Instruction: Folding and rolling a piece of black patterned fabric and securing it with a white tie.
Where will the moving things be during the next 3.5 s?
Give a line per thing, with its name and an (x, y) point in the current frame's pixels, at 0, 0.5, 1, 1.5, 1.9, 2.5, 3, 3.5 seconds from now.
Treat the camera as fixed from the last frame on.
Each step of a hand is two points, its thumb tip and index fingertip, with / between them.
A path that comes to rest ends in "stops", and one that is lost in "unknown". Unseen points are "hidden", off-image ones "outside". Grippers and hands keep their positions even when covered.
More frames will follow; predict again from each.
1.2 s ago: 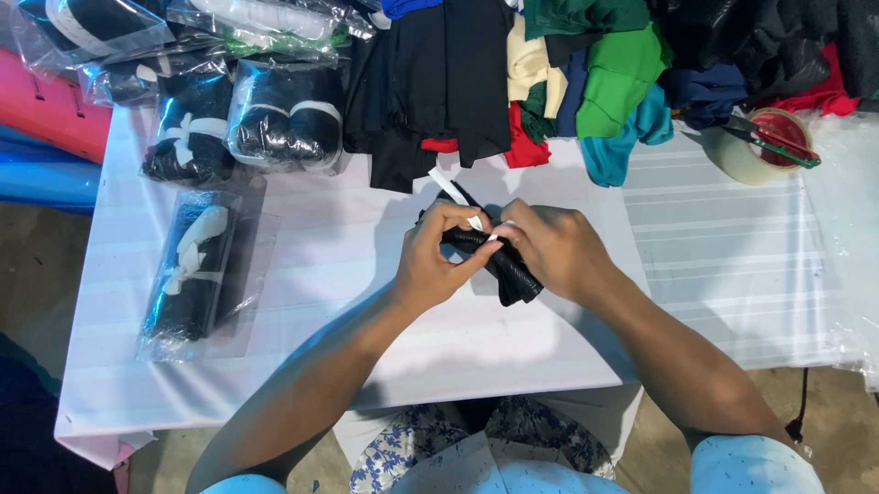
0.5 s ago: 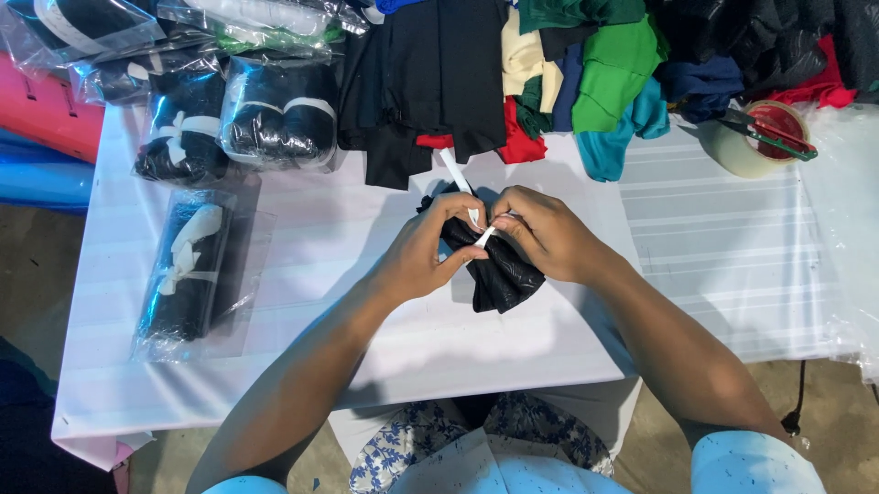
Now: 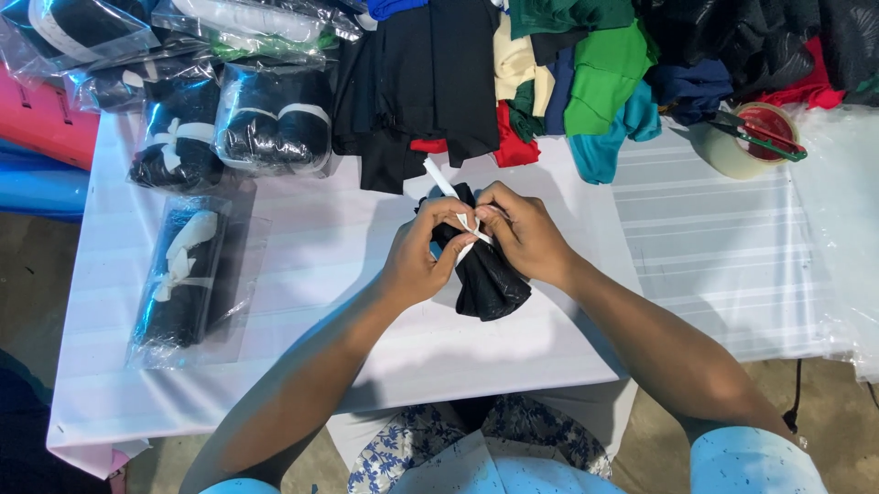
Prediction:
rolled black patterned fabric: (475, 255) (467, 255) (467, 252) (466, 250) (465, 249) (466, 247) (461, 236) (461, 224)
left hand: (471, 235)/(467, 211) (467, 229)/(463, 210) (468, 229)/(471, 218) (461, 221)/(463, 208) (461, 222)/(464, 208) (463, 221)/(466, 213) (448, 212)/(450, 212) (437, 201)/(429, 193)
right hand: (479, 209)/(478, 217) (476, 225)/(472, 222) (481, 228)/(487, 245) (475, 229)/(473, 229) (477, 229)/(481, 227) (495, 221)/(492, 217) (489, 231)/(496, 254) (491, 220)/(508, 242)

